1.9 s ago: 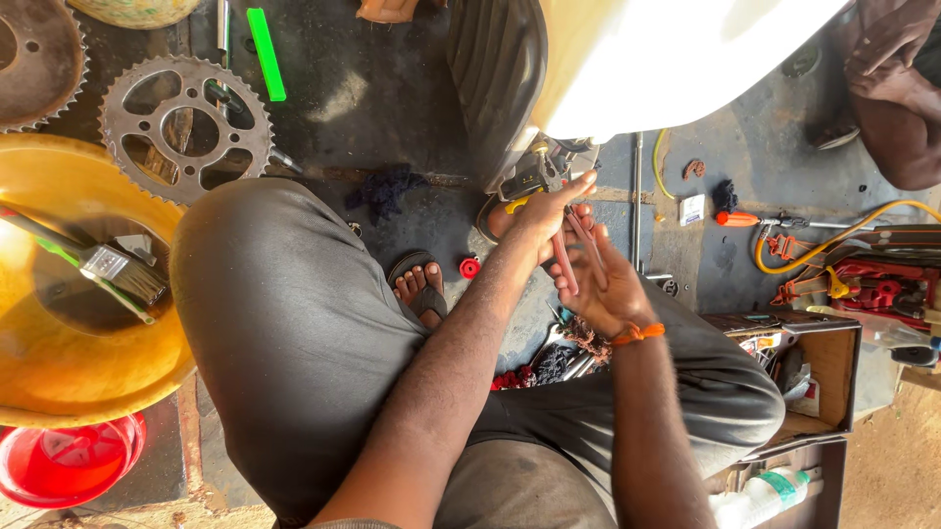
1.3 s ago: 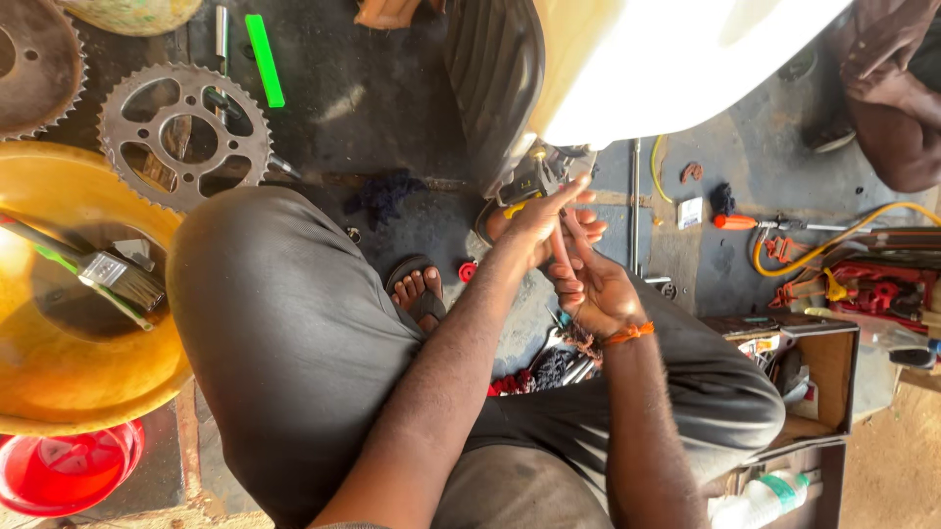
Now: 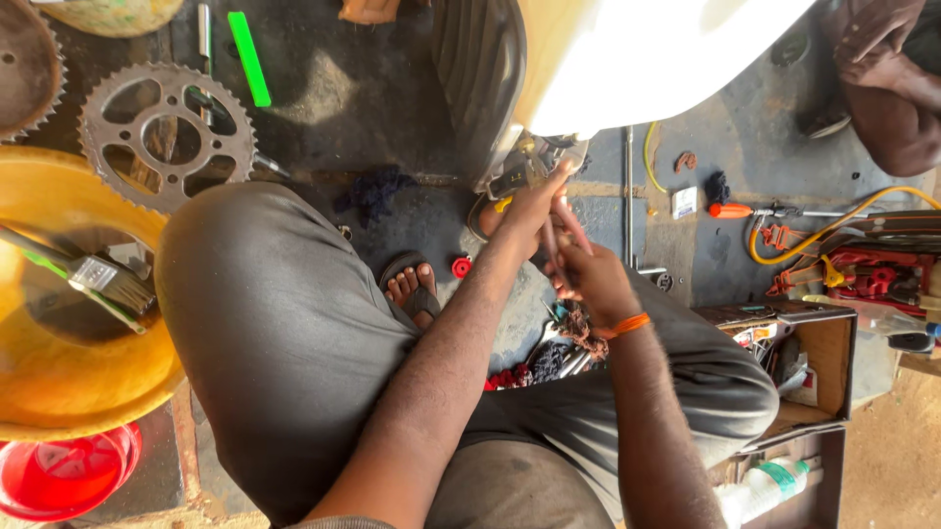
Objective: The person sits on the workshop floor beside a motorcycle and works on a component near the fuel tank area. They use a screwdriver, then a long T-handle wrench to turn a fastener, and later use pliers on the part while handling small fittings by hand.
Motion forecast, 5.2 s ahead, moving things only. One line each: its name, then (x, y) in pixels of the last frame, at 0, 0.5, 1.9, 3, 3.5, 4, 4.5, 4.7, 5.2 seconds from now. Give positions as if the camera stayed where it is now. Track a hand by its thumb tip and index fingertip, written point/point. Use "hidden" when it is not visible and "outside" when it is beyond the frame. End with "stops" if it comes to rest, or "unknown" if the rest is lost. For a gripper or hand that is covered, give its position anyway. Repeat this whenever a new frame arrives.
left hand: (567, 161)/(566, 190) (575, 158)/(573, 189) (506, 175)/(477, 171) (529, 167)/(517, 179) (509, 158)/(467, 138) (515, 156)/(475, 120) (508, 159)/(472, 159) (552, 166)/(563, 196) (560, 159)/(564, 190)
right hand: (559, 238)/(555, 234) (551, 254)/(581, 218) (565, 238)/(525, 224) (545, 242)/(565, 195) (547, 250)/(566, 201) (541, 228)/(548, 202) (562, 218)/(528, 212) (563, 212)/(535, 221) (550, 260)/(575, 235)

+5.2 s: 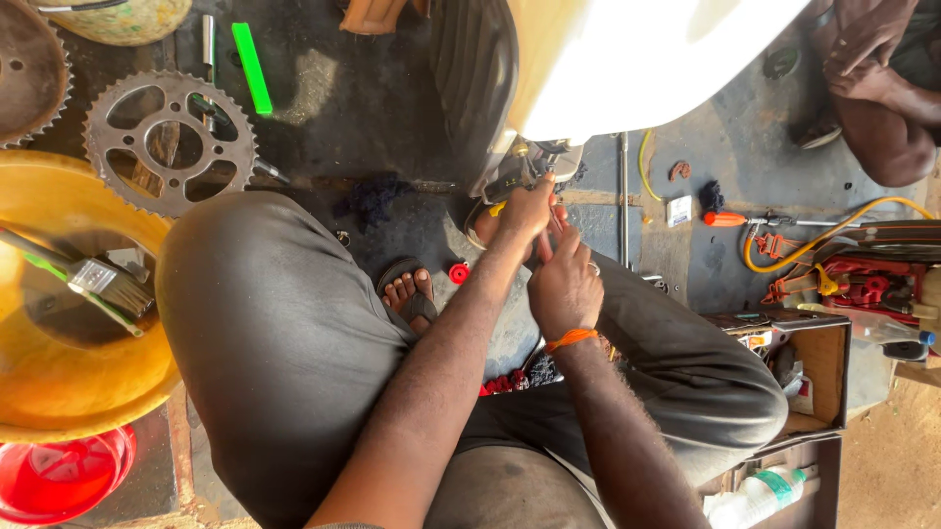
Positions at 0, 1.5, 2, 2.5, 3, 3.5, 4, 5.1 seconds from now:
right hand: (543, 266)/(568, 241) (555, 237)/(549, 265) (535, 268)/(566, 237) (542, 232)/(536, 255) (541, 274)/(575, 233) (561, 226)/(540, 247) (543, 256)/(568, 230) (558, 232)/(528, 230)

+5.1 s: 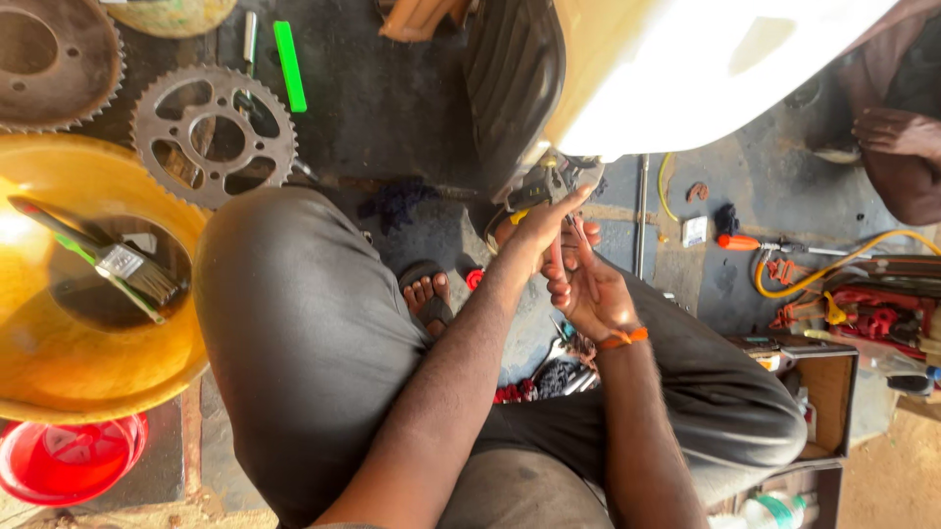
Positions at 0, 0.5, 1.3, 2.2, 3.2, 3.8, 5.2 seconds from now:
left hand: (582, 189)/(583, 210) (574, 181)/(590, 208) (578, 185)/(587, 208) (575, 180)/(586, 204) (573, 184)/(580, 209) (570, 205)/(570, 211) (577, 192)/(581, 238)
right hand: (583, 249)/(552, 245) (567, 271)/(603, 235) (556, 267)/(592, 233) (564, 270)/(599, 228) (545, 268)/(592, 237) (546, 270)/(574, 255) (562, 247)/(567, 252)

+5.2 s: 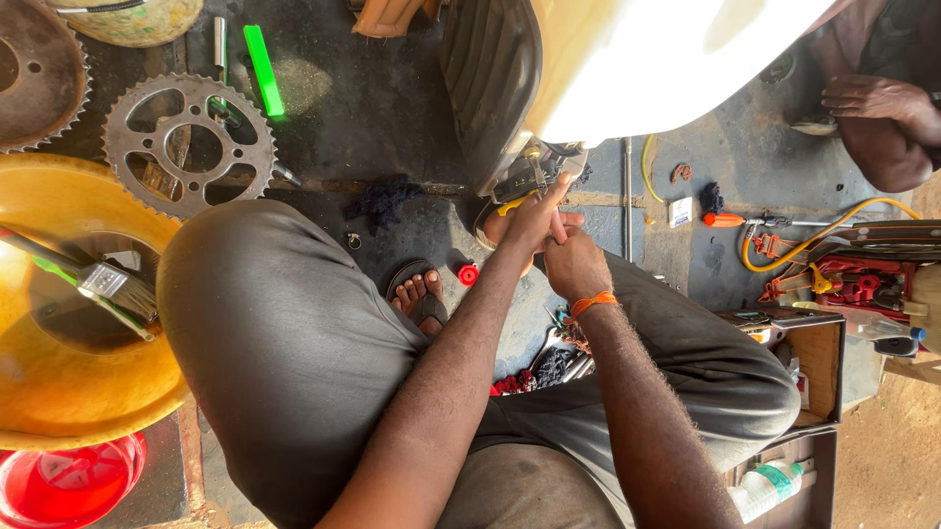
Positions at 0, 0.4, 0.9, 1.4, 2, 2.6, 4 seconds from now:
pliers with reddish handles: (553, 216) (552, 218) (542, 217) (544, 221) (590, 289) (567, 278) (540, 220)
left hand: (562, 179)/(569, 225) (572, 215)/(573, 230) (571, 219)/(561, 240) (574, 211)/(552, 231) (527, 144)/(547, 152) (520, 146)/(542, 158) (552, 192)/(563, 216)
right hand: (550, 235)/(556, 239) (552, 233)/(550, 232) (551, 234)/(541, 263) (547, 235)/(522, 243) (593, 307)/(575, 282) (568, 294)/(553, 274) (538, 226)/(532, 245)

